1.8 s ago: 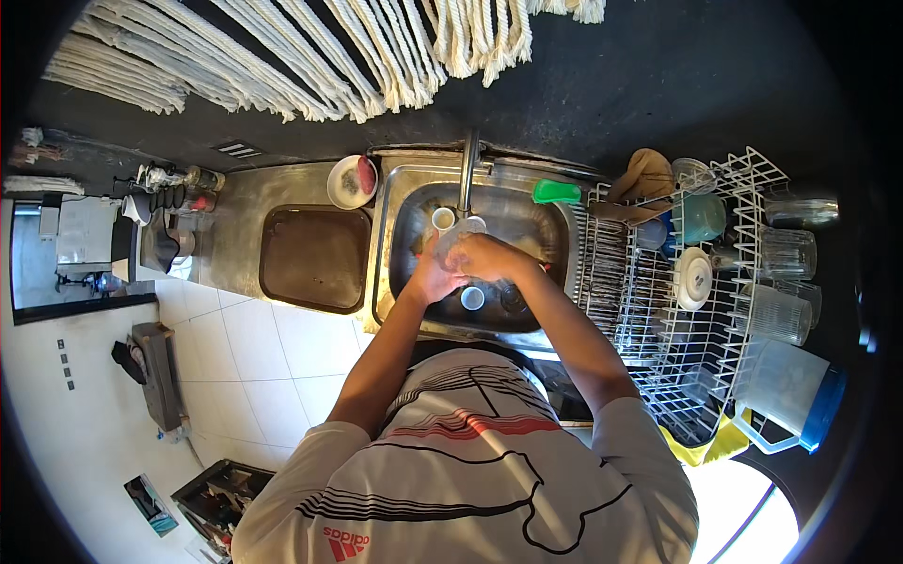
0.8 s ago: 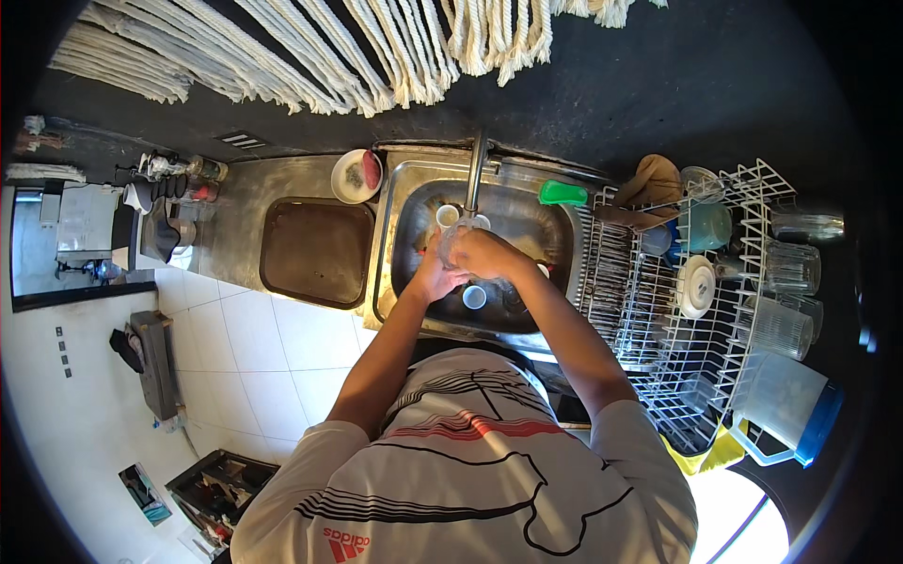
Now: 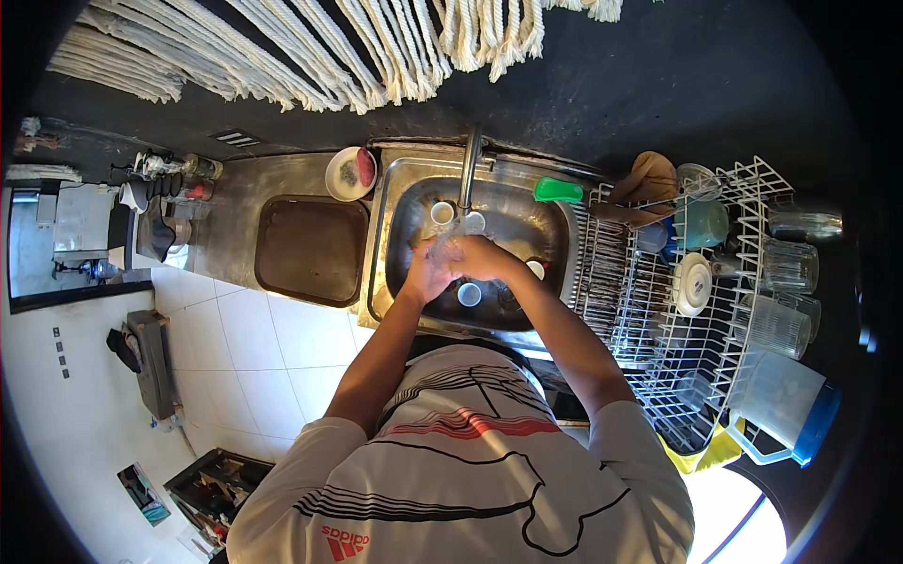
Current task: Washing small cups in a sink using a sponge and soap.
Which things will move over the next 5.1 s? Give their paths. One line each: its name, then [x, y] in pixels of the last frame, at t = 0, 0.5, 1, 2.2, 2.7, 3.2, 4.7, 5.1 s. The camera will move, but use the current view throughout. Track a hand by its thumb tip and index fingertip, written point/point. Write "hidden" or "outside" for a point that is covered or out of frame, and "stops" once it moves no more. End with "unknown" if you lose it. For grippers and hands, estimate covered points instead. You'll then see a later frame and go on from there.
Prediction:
clear drinking glass: [449, 248] [455, 242] [460, 234] [498, 278] [493, 294] [510, 233] [518, 238] [518, 238]
small red cup: [474, 223] [474, 223] [474, 223] [474, 223] [474, 223] [474, 223] [467, 269] [470, 251]
left hand: [425, 234]/[458, 241] [435, 227]/[465, 237] [439, 220]/[465, 222] [465, 260]/[465, 259] [480, 263]/[474, 268] [448, 272]/[447, 270] [434, 260]/[437, 270] [458, 228]/[468, 240]
right hand: [452, 261]/[450, 258] [456, 257]/[448, 249] [473, 255]/[483, 232] [489, 301]/[504, 269] [480, 278]/[485, 281] [497, 250]/[524, 224] [462, 260]/[473, 261] [459, 260]/[465, 248]

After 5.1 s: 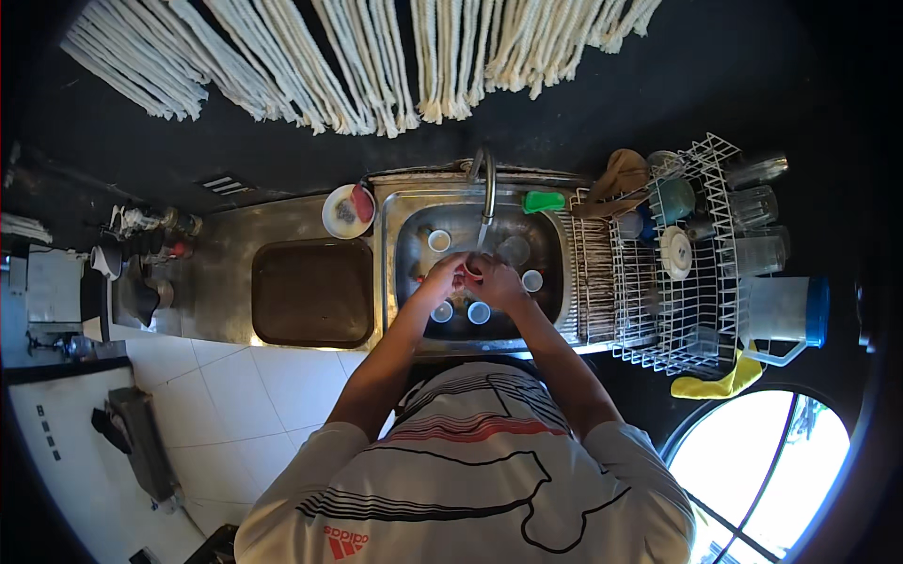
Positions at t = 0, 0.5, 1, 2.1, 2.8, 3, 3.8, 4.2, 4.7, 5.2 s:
small red cup: [474, 269] [483, 269] [475, 251] [463, 259] [467, 273] [467, 273] [478, 270] [493, 283] [488, 277] [480, 249]
left hand: [459, 250]/[470, 260] [471, 250]/[481, 251] [461, 248]/[468, 259] [466, 247]/[470, 250] [467, 252]/[479, 259] [465, 250]/[468, 256] [470, 264]/[470, 264] [483, 371]/[485, 366] [496, 386]/[488, 380] [435, 332]/[436, 332]
right hand: [468, 279]/[471, 267] [482, 281]/[489, 261] [492, 270]/[487, 267] [475, 273]/[475, 252] [459, 282]/[460, 263] [470, 281]/[469, 264] [475, 281]/[482, 260] [486, 293]/[493, 266] [483, 280]/[485, 275] [472, 253]/[474, 230]

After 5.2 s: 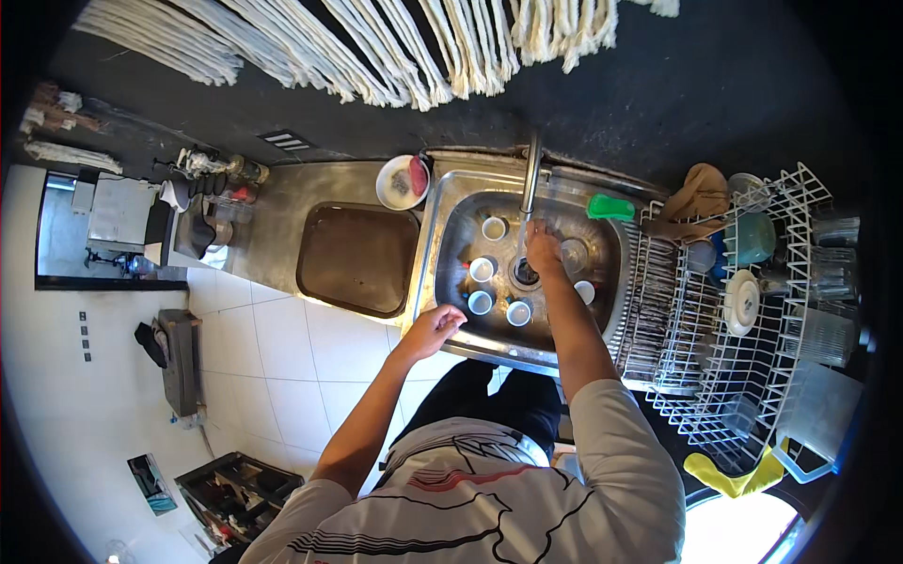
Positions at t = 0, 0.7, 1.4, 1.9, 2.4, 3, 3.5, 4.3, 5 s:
small teal cup: [494, 228] [494, 228] [476, 227] [496, 259] [505, 267] [497, 272] [504, 265] [508, 251] [517, 262]
left hand: [460, 320]/[462, 319] [466, 302]/[469, 304] [457, 291]/[460, 291] [487, 237]/[503, 260] [505, 251]/[501, 262] [500, 259]/[494, 264] [502, 252]/[501, 252] [504, 247]/[519, 244] [516, 266]/[518, 267]
right hand: [528, 245]/[534, 221] [486, 271]/[489, 261] [472, 227]/[485, 229] [497, 270]/[511, 253] [501, 281]/[509, 258] [497, 275]/[502, 258] [503, 277]/[507, 261] [513, 258]/[527, 247] [503, 283]/[509, 268]

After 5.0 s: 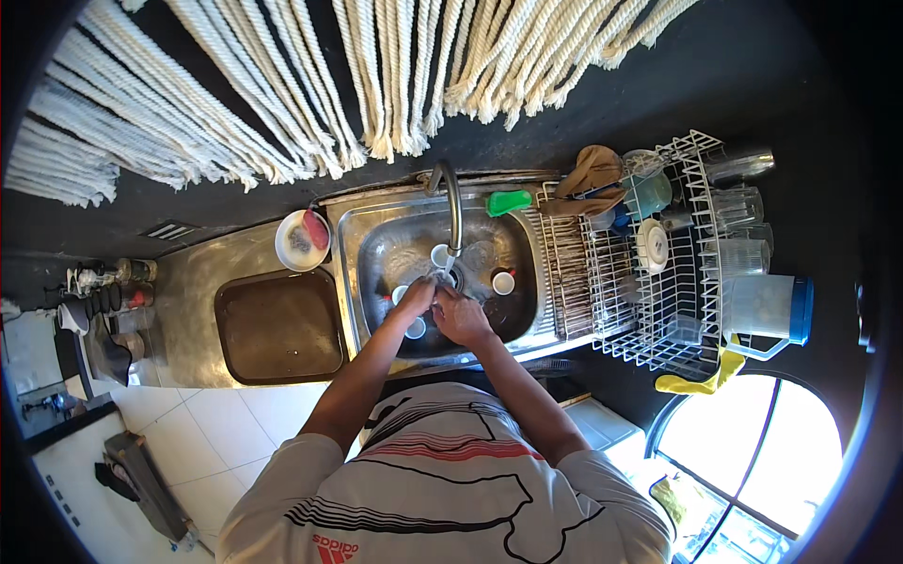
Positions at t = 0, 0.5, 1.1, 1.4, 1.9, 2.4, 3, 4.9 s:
small teal cup: [443, 283] [434, 277] [433, 289] [436, 287] [445, 284] [433, 302] [405, 254] [397, 261]
left hand: [439, 284]/[440, 284] [429, 275]/[439, 271] [421, 261]/[435, 289] [432, 264]/[443, 283] [443, 273]/[453, 275] [431, 284]/[432, 303] [392, 291]/[399, 289] [453, 285]/[452, 295]
right hand: [440, 308]/[440, 293] [452, 302]/[439, 289] [431, 306]/[434, 286] [436, 303]/[435, 278] [463, 297]/[479, 283] [425, 314]/[430, 284] [389, 256]/[405, 250] [465, 276]/[453, 286]

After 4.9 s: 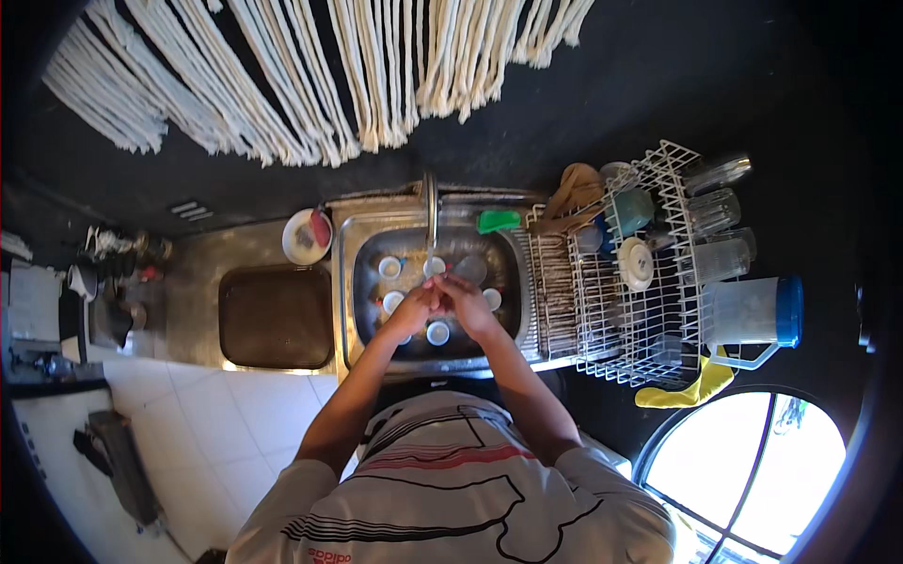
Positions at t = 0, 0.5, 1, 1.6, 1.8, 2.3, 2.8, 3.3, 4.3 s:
left hand: [435, 291]/[434, 301] [426, 315]/[422, 323] [428, 335]/[431, 336] [420, 343]/[426, 346] [417, 339]/[421, 340] [416, 227]/[412, 224] [434, 228]/[427, 223] [406, 321]/[404, 315] [346, 363]/[361, 359]
right hand: [443, 278]/[432, 287] [469, 314]/[467, 308] [439, 227]/[439, 204] [434, 201]/[439, 200] [423, 204]/[432, 205] [456, 322]/[450, 314] [456, 318]/[452, 314] [438, 322]/[436, 323] [327, 236]/[337, 221]

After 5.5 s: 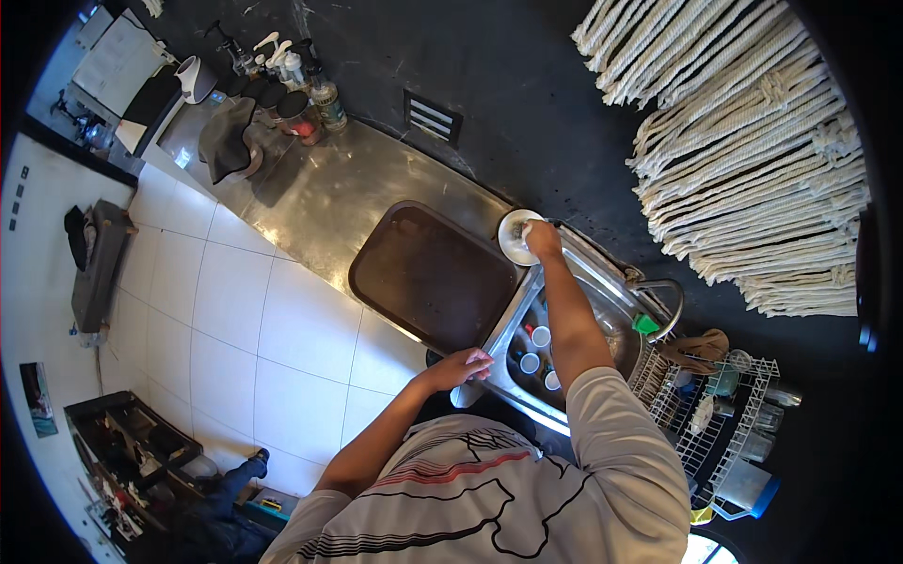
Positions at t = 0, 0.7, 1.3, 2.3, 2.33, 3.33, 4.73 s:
small blue cup: [529, 362] [529, 362] [512, 353] [552, 362] [554, 361] [585, 376] [547, 352]
pink sponge: [526, 233] [584, 328] [608, 403] [609, 379] [610, 378] [626, 386] [585, 365]
left hand: [488, 361]/[491, 362] [518, 370]/[520, 356] [510, 366]/[516, 339] [552, 373]/[549, 354] [554, 372]/[552, 354] [599, 365]/[591, 362] [573, 325]/[562, 337]
right hand: [524, 224]/[526, 225] [580, 321]/[582, 309] [601, 390]/[598, 377] [597, 372]/[601, 363] [600, 371]/[604, 362] [605, 379]/[609, 365] [562, 363]/[566, 345]

